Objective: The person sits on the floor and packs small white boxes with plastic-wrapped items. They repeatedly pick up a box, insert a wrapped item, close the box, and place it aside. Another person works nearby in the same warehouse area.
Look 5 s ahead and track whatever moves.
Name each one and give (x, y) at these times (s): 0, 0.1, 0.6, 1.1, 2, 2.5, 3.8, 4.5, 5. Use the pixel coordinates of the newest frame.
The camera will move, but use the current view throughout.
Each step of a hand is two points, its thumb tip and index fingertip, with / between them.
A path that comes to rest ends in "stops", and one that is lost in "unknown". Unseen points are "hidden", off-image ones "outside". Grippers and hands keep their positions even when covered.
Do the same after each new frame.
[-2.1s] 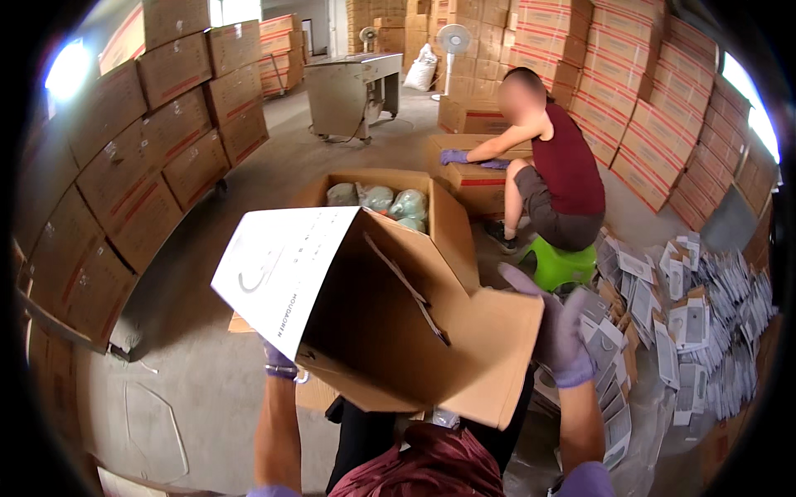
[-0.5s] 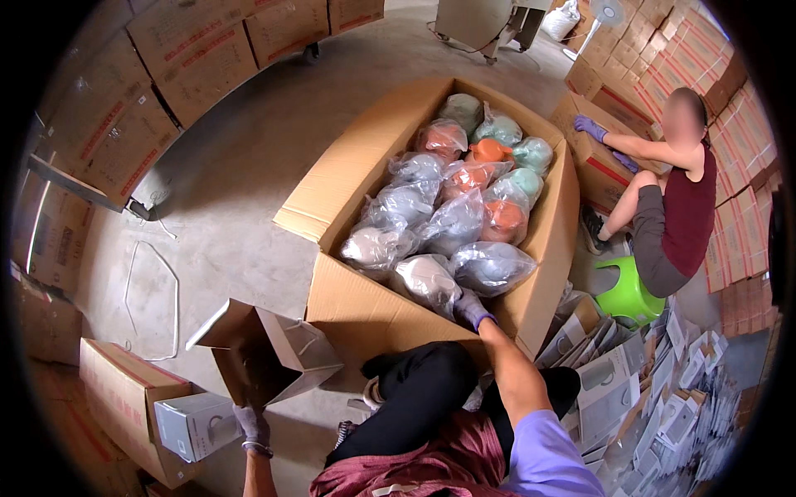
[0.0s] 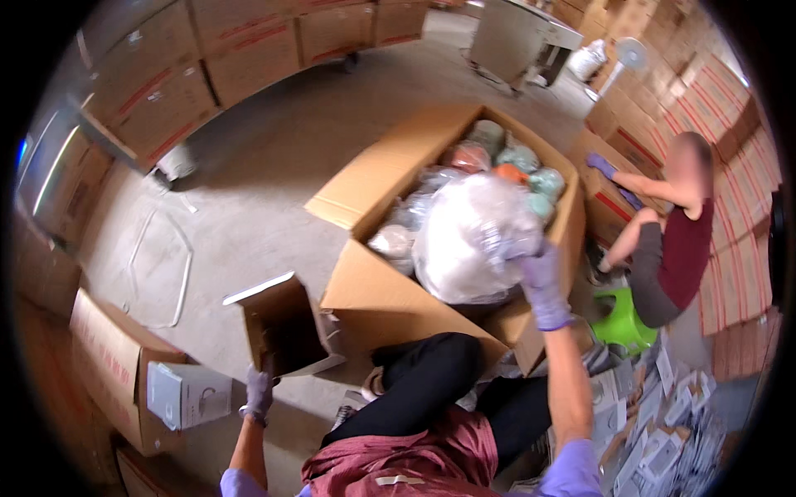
white and grey product box: (286, 329) (296, 322) (301, 359) (306, 352) (297, 329) (308, 323) (302, 322) (303, 329) (303, 336)
plastic-wrapped cream jug: (475, 239) (486, 221) (274, 296) (284, 319) (290, 336) (312, 331) hidden hidden hidden
left hand: (270, 352)/(278, 357) (275, 351)/(281, 353) (276, 365)/(273, 346) (295, 369)/(299, 361) (278, 365)/(282, 363) (293, 358)/(289, 356) (309, 369)/(298, 343) (303, 359)/(289, 330) (281, 356)/(263, 339)
right hand: (514, 252)/(513, 240) (531, 244)/(522, 232) (318, 273)/(314, 266) (292, 289)/(283, 284) (301, 303)/(294, 299) (310, 309)/(311, 297) (294, 359)/(287, 318) (331, 334)/(327, 310) (333, 371)/(322, 339)

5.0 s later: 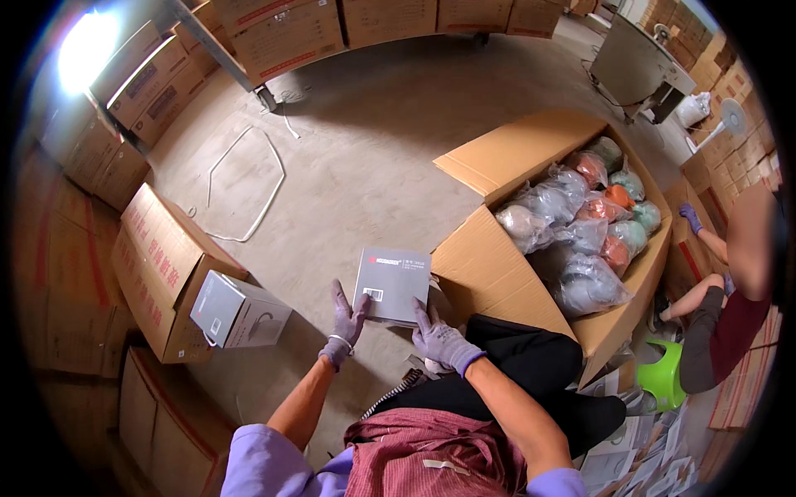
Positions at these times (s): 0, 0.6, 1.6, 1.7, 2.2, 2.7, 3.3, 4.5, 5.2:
white and grey product box: (396, 288) (369, 303) hidden hidden hidden hidden hidden hidden (246, 368)
white and grey product box: (614, 452) (614, 452) (614, 452) (614, 452) (614, 448) (635, 448) (708, 425) (718, 278) (395, 280)
left hand: (366, 302)/(349, 280) (343, 321)/(352, 313) (253, 365)/(248, 355) (284, 370)/(280, 359) (545, 318)/(553, 293) (592, 343)/(609, 327) (714, 364)/(717, 358) (475, 196)/(495, 179) (358, 258)/(360, 249)
right hand: (415, 331)/(416, 296) (400, 352)/(392, 306) (549, 286)/(555, 278) (608, 329)/(611, 320) (560, 461)/(579, 474) (594, 478)/(604, 478) (686, 455)/(698, 445) (647, 359)/(647, 352) (556, 311)/(557, 298)

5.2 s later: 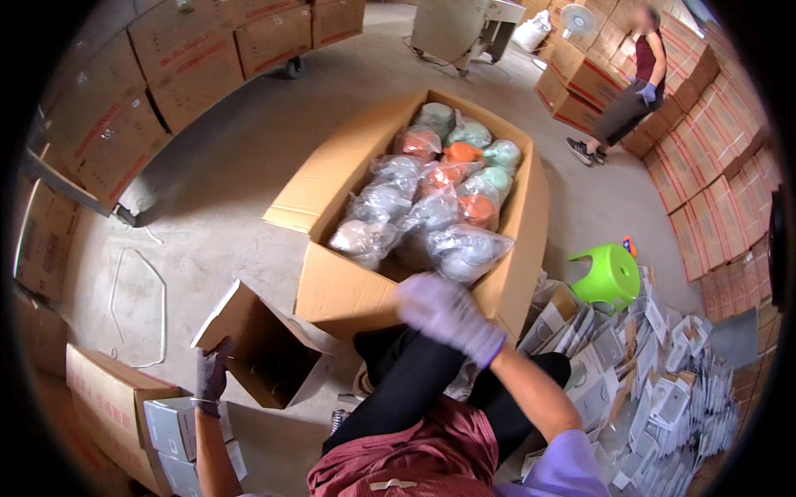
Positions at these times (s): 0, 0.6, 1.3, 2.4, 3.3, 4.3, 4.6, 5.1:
white and grey product box: (265, 348) (267, 357) (264, 369) (264, 369) (264, 369) (260, 311) (274, 352) (262, 362)
plastic-wrapped pale grey jug: (468, 252) (457, 266) (492, 307) (432, 400) (476, 388) (245, 377) (249, 360) (273, 363)
left hand: (226, 345)/(227, 335) (234, 356)/(229, 342) (404, 243)/(407, 230) (442, 312)/(432, 301) (417, 455)/(405, 418) (197, 368)/(216, 343) (269, 358)/(274, 344) (314, 369)/(310, 362)
right hand: (407, 314)/(403, 301) (444, 263)/(442, 261) (561, 342)/(560, 289) (439, 321)/(423, 307) (555, 311)/(542, 306) (322, 357)/(309, 347) (321, 373)/(309, 359) (314, 371)/(307, 358)

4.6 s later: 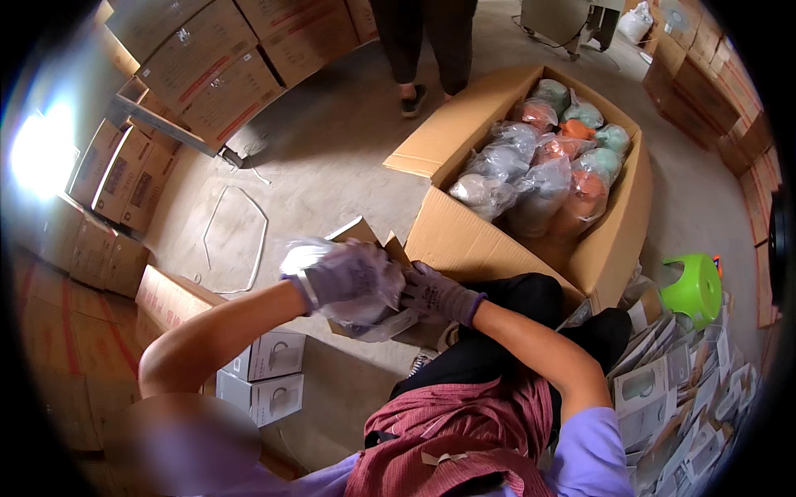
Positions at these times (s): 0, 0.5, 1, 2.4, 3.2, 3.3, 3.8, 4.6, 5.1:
white and grey product box: (373, 288) (360, 293) (357, 286) (376, 299) (270, 301) (262, 307) hidden hidden hidden
plastic-wrapped pale grey jug: (348, 288) (368, 300) (350, 300) hidden hidden hidden hidden hidden hidden
white and grey product box: (647, 400) (647, 400) (647, 400) (647, 400) (647, 400) (647, 400) (647, 400) (635, 396) (716, 345)
left hand: (372, 285)/(381, 272) (410, 310)/(407, 303) (316, 269)/(315, 256) (368, 324)/(358, 313) (261, 299)/(263, 296) (265, 307)/(265, 304) (418, 218)/(416, 204) (554, 212)/(556, 193) (669, 362)/(708, 307)
right hand: (415, 315)/(406, 300) (411, 309)/(407, 295) (341, 342)/(356, 300) (403, 293)/(412, 279) (384, 232)/(389, 203) (398, 208)/(398, 185) (621, 277)/(623, 270) (614, 440)/(614, 443) (676, 428)/(673, 417)

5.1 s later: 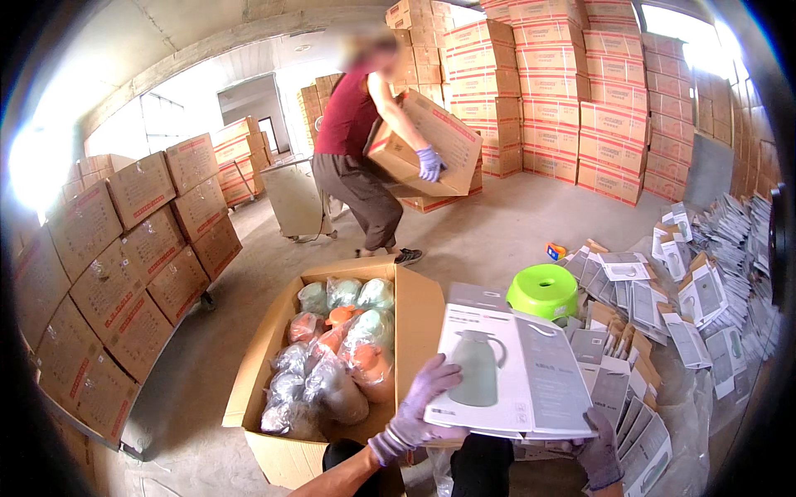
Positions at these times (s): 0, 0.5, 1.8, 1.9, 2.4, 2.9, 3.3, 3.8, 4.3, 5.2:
white and grey product box: (510, 369) (381, 419) (278, 397) (258, 378) outside outside outside outside stops
plastic-wrapped cream jug: (286, 420) (286, 420) (286, 420) (286, 420) (286, 420) (286, 420) (301, 433) (304, 384) (373, 480) outside
left hand: (464, 434)/(453, 370) (316, 317)/(348, 304) (248, 432)/(271, 418) (220, 453)/(238, 438) outside outside outside (259, 455)/(239, 433) (331, 474)/(341, 476) outside/(318, 464)
right hand: (592, 417)/(580, 415) outside/(435, 462) (304, 460)/(303, 436) (283, 480)/(273, 469) outside (291, 436)/(289, 429) (323, 426)/(323, 419) (322, 373)/(320, 369) (393, 449)/(387, 440) outside

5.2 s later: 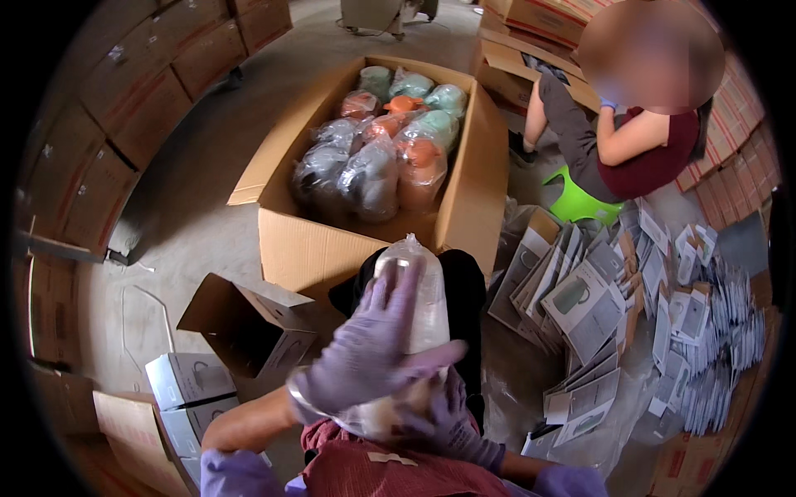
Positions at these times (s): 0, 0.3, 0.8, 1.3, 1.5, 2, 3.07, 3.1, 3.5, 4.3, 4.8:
white and grey product box: (249, 329) (249, 329) (249, 329) (263, 313) (276, 340) (253, 317) (258, 324) (259, 320) (250, 317) (239, 319) (252, 322)
plastic-wrapped cream jug: (400, 335) (346, 342) (242, 370) (154, 319) (199, 301) (248, 358) (242, 324) (246, 327) (253, 331) hidden hidden
left hand: (418, 332)/(397, 260) (287, 330)/(287, 310) (204, 423)/(203, 407) (116, 354)/(115, 330) (164, 302)/(171, 283) (223, 336)/(232, 334) (210, 330)/(213, 308) (215, 328)/(218, 306) (228, 324)/(229, 317) (178, 317)/(178, 302) (235, 357)/(219, 339)
right hand: (402, 433)/(402, 404) (416, 433)/(394, 428) (310, 396)/(297, 384) (287, 334)/(292, 314) (280, 315)/(289, 303) (287, 316)/(293, 316) (288, 319)/(289, 314) (292, 315)/(293, 310) (282, 327)/(285, 312) (266, 358)/(249, 335) (265, 351)/(250, 327)

